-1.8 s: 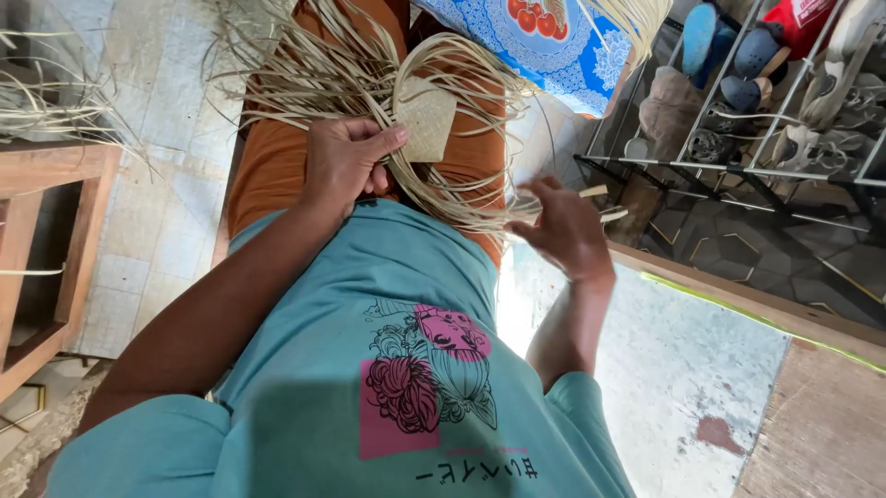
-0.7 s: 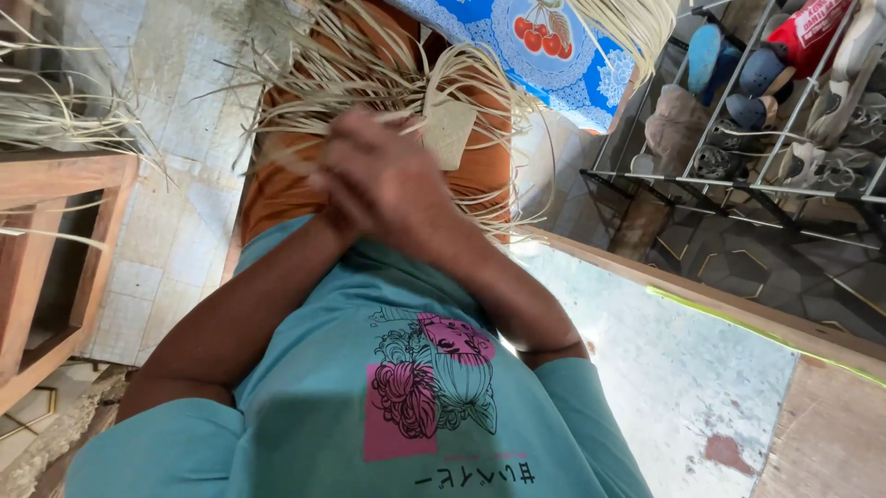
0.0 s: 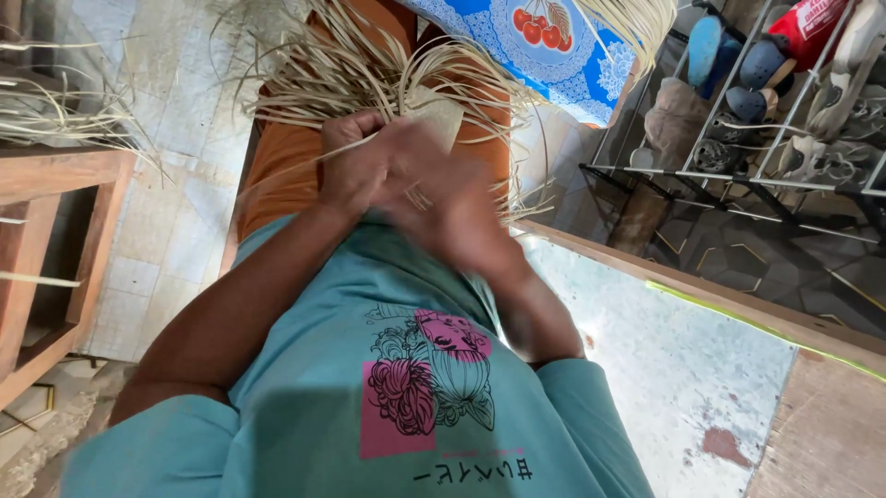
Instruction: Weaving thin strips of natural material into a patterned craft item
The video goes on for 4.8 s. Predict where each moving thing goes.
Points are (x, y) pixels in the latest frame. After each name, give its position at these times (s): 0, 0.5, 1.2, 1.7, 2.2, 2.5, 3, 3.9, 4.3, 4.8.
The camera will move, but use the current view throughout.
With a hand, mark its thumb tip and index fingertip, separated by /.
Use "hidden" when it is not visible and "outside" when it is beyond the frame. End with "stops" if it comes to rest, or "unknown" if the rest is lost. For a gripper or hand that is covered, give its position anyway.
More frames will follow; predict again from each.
woven straw piece with loose strips: (432, 119) (435, 136) (438, 124) (435, 126) (432, 124) (420, 126) (409, 133) (433, 125) (441, 129) (442, 129)
left hand: (395, 116)/(396, 137) (425, 122)/(407, 147) (398, 103)/(397, 100) (401, 116)/(399, 116) (397, 119)/(399, 127) (399, 123)/(402, 127) (402, 130)/(397, 137) (402, 133)/(404, 140) (409, 138)/(408, 145) (409, 147)/(412, 147)
right hand: (364, 182)/(354, 174) (448, 111)/(443, 113) (456, 103)/(444, 94) (453, 102)/(449, 83) (454, 103)/(465, 89) (422, 131)/(409, 119) (388, 106)/(393, 110) (423, 175)/(440, 184) (415, 172)/(419, 196) (430, 173)/(419, 165)

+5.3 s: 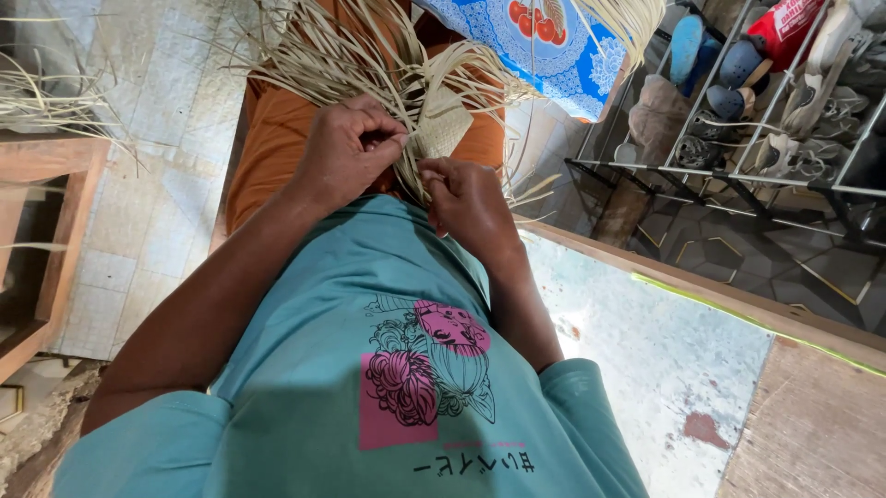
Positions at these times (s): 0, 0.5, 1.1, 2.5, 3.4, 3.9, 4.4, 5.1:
woven straw piece with loose strips: (440, 122) (436, 114) (415, 134) (435, 119) (420, 131) (417, 133) (426, 116) (415, 118)
left hand: (402, 133)/(406, 131) (401, 138)/(407, 135) (395, 130)/(392, 131) (404, 129)/(403, 138) (401, 129)/(398, 126) (401, 126)/(396, 138) (401, 109)/(403, 121) (399, 111)/(397, 120)
right hand: (430, 179)/(416, 169) (413, 158)/(416, 168) (389, 95)/(391, 88) (414, 162)/(422, 169) (417, 122)/(424, 123) (405, 97)/(410, 88) (424, 132)/(426, 135) (821, 72)/(820, 103)

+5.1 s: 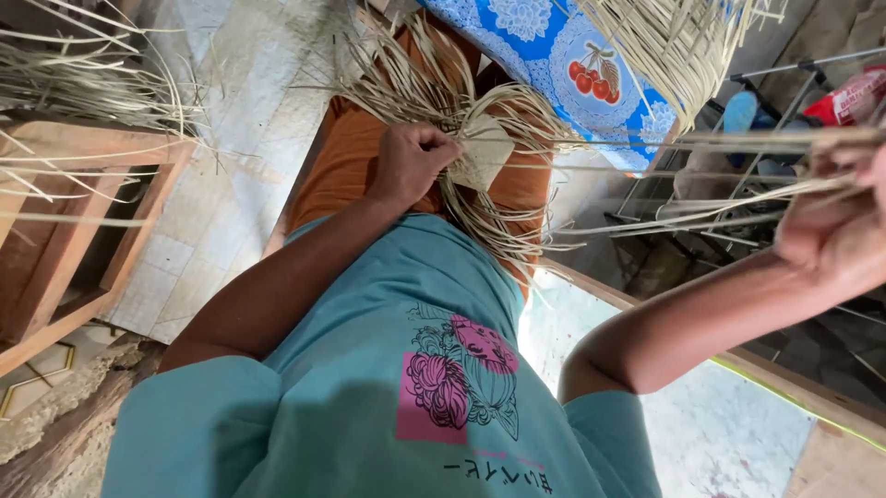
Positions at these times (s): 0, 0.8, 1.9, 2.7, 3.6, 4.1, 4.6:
woven straw piece with loose strips: (478, 152) (486, 149) (483, 159) (497, 152) stops
left hand: (463, 145)/(459, 153) (473, 127)/(429, 162) (478, 143)/(470, 137) (479, 133)/(477, 147) (436, 128)/(446, 127) (449, 127)/(441, 123) (461, 143)/(459, 137)
right hand: (871, 154)/(870, 182) (451, 203)/(458, 207) (491, 147)/(490, 141) (330, 199)/(315, 194) (539, 119)/(541, 131) (514, 132)/(504, 128) (517, 146)/(526, 124)

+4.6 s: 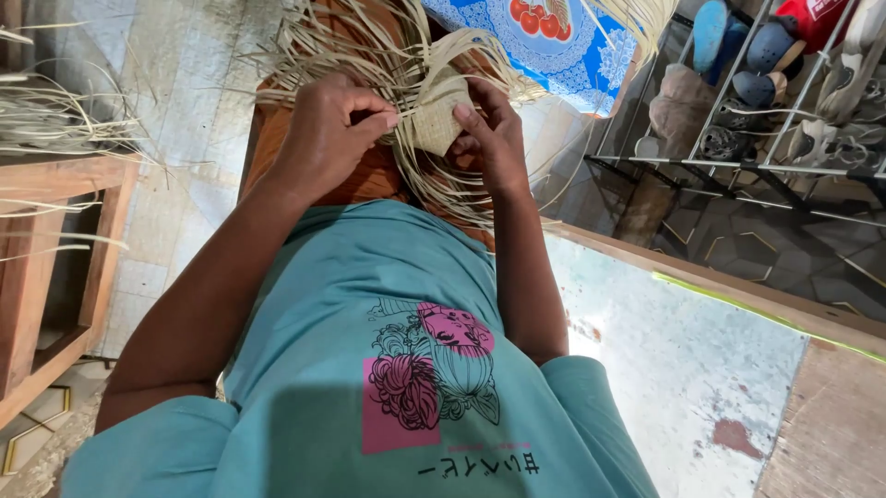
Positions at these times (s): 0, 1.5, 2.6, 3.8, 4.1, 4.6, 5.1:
woven straw piece with loose strips: (435, 118) (400, 131) (425, 109) (403, 126) (420, 114) (415, 115) (434, 114)
left hand: (395, 116)/(393, 108) (390, 125)/(399, 117) (387, 120)/(391, 124) (395, 126)/(389, 136) (403, 124)/(396, 141) (400, 121)/(397, 138) (394, 124)/(396, 125)
right hand: (458, 108)/(468, 80) (376, 93)/(379, 103) (406, 158)/(412, 154) (385, 110)/(386, 122) (390, 130)/(398, 127) (394, 123)/(398, 123) (398, 179)/(412, 188)

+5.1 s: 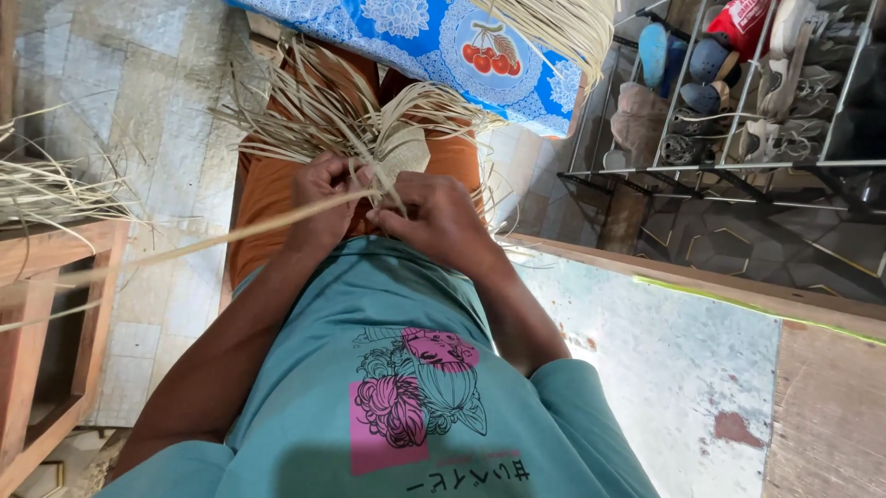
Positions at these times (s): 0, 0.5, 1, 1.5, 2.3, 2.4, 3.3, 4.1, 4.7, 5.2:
woven straw piece with loose strips: (399, 155) (399, 155) (387, 167) (385, 165) (402, 136) (400, 136) (395, 157) (397, 147) (387, 165) (392, 168)
single thin straw strip: hidden hidden hidden hidden hidden hidden hidden (479, 104) (429, 129) (421, 122)
left hand: (365, 167)/(367, 168) (366, 165)/(367, 175) (375, 167)/(370, 172) (363, 156)/(364, 161) (371, 142)/(371, 166) (368, 154)/(371, 169) (375, 153)/(361, 179) (381, 163)/(356, 159) (378, 150)/(368, 150) (381, 150)/(380, 151)
right hand: (370, 216)/(384, 222) (379, 189)/(397, 209) (358, 138)/(366, 154) (371, 151)/(382, 145) (377, 165)/(383, 152) (374, 170)/(386, 157) (462, 29)/outside (406, 193)/(401, 188) (385, 165)/(390, 155) (378, 146)/(383, 147)

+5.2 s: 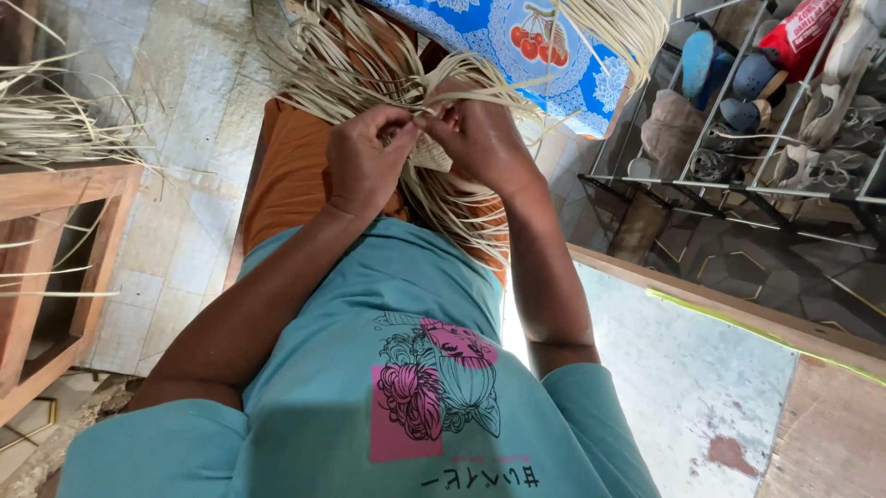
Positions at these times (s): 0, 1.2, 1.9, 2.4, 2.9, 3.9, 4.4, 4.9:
woven straw piece with loose strips: (426, 142) (440, 139) (428, 128) (441, 130) (440, 123) (407, 126) (404, 128) (433, 121)
single thin straw strip: (464, 97) (296, 226) hidden hidden hidden hidden hidden hidden
left hand: (417, 122)/(415, 123) (421, 122)/(417, 140) (377, 159)/(371, 183) (402, 120)/(402, 114) (400, 124)/(402, 116) (396, 133)/(396, 134) (400, 136)/(403, 133) (400, 140)/(398, 143)
right hand: (417, 117)/(421, 119) (206, 300)/(201, 312) (445, 100)/(453, 98) (457, 115)/(463, 97) (453, 123)/(473, 84) (396, 119)/(394, 118) (381, 96)/(379, 96) (412, 151)/(418, 155)

